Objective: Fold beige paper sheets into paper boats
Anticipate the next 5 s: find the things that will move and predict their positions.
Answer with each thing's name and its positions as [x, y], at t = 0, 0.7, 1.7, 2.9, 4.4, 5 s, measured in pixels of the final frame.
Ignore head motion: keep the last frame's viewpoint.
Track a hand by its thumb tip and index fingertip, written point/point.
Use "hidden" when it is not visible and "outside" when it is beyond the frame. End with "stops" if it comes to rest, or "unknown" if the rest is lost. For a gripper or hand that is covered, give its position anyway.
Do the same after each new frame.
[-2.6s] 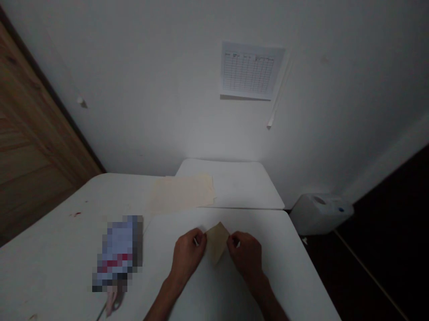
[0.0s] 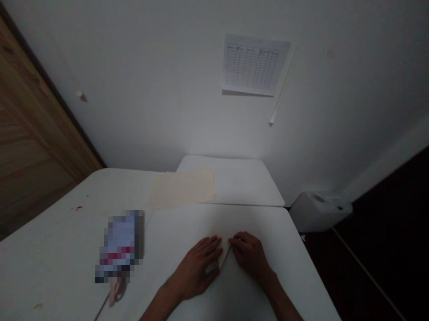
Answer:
left hand: [215, 272]/[226, 252] [218, 266]/[227, 254] [219, 261]/[225, 252] [217, 262]/[220, 237] [219, 255]/[220, 239] [218, 255]/[219, 238]
right hand: [235, 244]/[228, 242] [235, 246]/[230, 244] [232, 243]/[229, 242] [228, 243]/[219, 233] [231, 250]/[224, 246] [239, 254]/[232, 242]

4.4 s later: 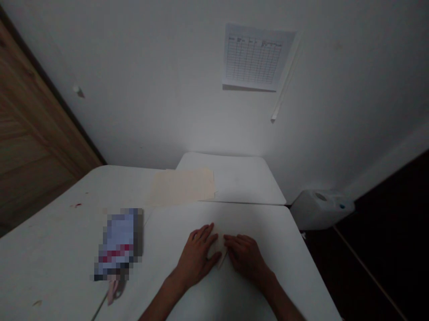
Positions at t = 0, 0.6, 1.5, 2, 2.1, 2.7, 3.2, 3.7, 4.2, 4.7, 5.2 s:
left hand: [218, 254]/[219, 237] [217, 253]/[219, 237] [219, 255]/[223, 242] [215, 261]/[233, 244] [216, 260]/[233, 244] [216, 254]/[220, 233] [218, 255]/[218, 232] [218, 255]/[218, 232] [217, 255]/[216, 232] [213, 251]/[218, 238] [213, 252]/[217, 237]
right hand: [231, 248]/[223, 245] [239, 253]/[231, 241] [234, 245]/[231, 242] [233, 243]/[231, 241] [233, 242]/[231, 242] [231, 239]/[232, 244] [230, 243]/[221, 231] [232, 244]/[222, 231] [236, 246]/[233, 243] [221, 233]/[214, 229] [220, 233]/[213, 226]

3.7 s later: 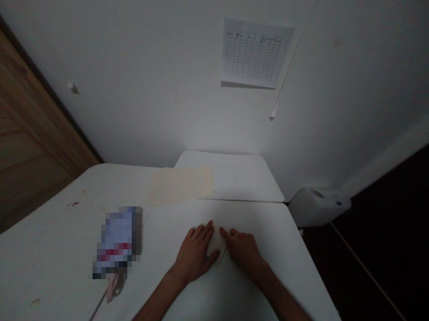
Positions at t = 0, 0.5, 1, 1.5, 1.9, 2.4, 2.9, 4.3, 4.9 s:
left hand: [216, 252]/[216, 229] [215, 252]/[215, 229] [212, 248]/[216, 235] [211, 249]/[216, 234] [206, 258]/[211, 240] [200, 271]/[205, 249] [197, 272]/[202, 251] [204, 246]/[210, 245] [205, 253]/[211, 246]
right hand: [230, 241]/[220, 228] [235, 244]/[232, 240] [219, 230]/[213, 226] [218, 230]/[211, 223] [218, 230]/[212, 223] [219, 231]/[212, 223] [217, 232]/[213, 224] [211, 256]/[212, 228] [211, 255]/[213, 244]

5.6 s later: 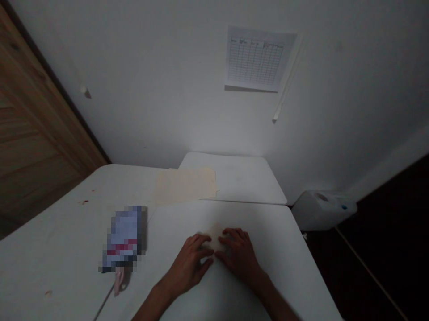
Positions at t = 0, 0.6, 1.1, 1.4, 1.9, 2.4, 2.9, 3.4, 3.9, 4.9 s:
left hand: [210, 259]/[215, 255] [209, 260]/[215, 255] [213, 254]/[214, 256] [212, 255]/[213, 257] [211, 255]/[212, 248] [210, 257]/[210, 247] [211, 261]/[219, 243] [214, 260]/[216, 252] [204, 256]/[208, 250] [202, 256]/[206, 256]
right hand: [217, 254]/[219, 241] [232, 237]/[231, 236] [231, 238]/[226, 239] [232, 240]/[224, 236] [231, 243]/[220, 226] [235, 248]/[227, 240] [235, 252]/[227, 245] [229, 254]/[223, 247] [229, 251]/[225, 251] [234, 250]/[229, 248]

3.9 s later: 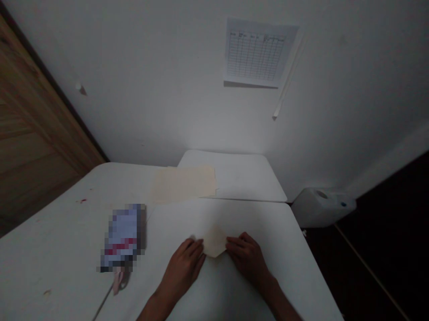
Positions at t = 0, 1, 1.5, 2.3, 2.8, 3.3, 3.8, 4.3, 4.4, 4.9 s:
left hand: [204, 255]/[208, 248] [202, 254]/[205, 254] [205, 243]/[204, 248] [204, 240]/[202, 248] [203, 240]/[202, 247] [201, 244]/[203, 244] [205, 263]/[215, 249] [196, 264]/[201, 250] [194, 265]/[199, 251] [198, 268]/[208, 252]
right hand: [229, 249]/[225, 249] [234, 248]/[229, 246] [231, 241]/[229, 236] [230, 239]/[228, 237] [227, 242]/[223, 243] [221, 251]/[213, 247] stops

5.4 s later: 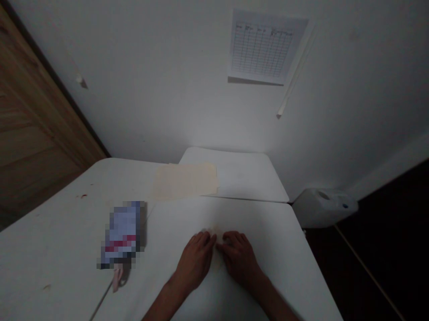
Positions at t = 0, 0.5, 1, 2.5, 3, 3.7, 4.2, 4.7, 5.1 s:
folded beige paper: [217, 247] [220, 248] [224, 248] [220, 248] [217, 248] [216, 247] [217, 240] stops
left hand: [210, 248]/[219, 238] [214, 240]/[219, 230] [214, 240]/[219, 229] [215, 241]/[216, 226] [200, 240]/[201, 230] [201, 242]/[203, 234] [206, 236]/[208, 237] [200, 242]/[209, 240] [208, 247]/[212, 244]
right hand: [223, 250]/[216, 246] [230, 251]/[223, 245] [244, 252]/[235, 245] [233, 247]/[226, 239] [236, 250]/[231, 244] [228, 241]/[229, 239] [229, 231]/[229, 234] [232, 238]/[226, 237] [236, 246]/[227, 243]

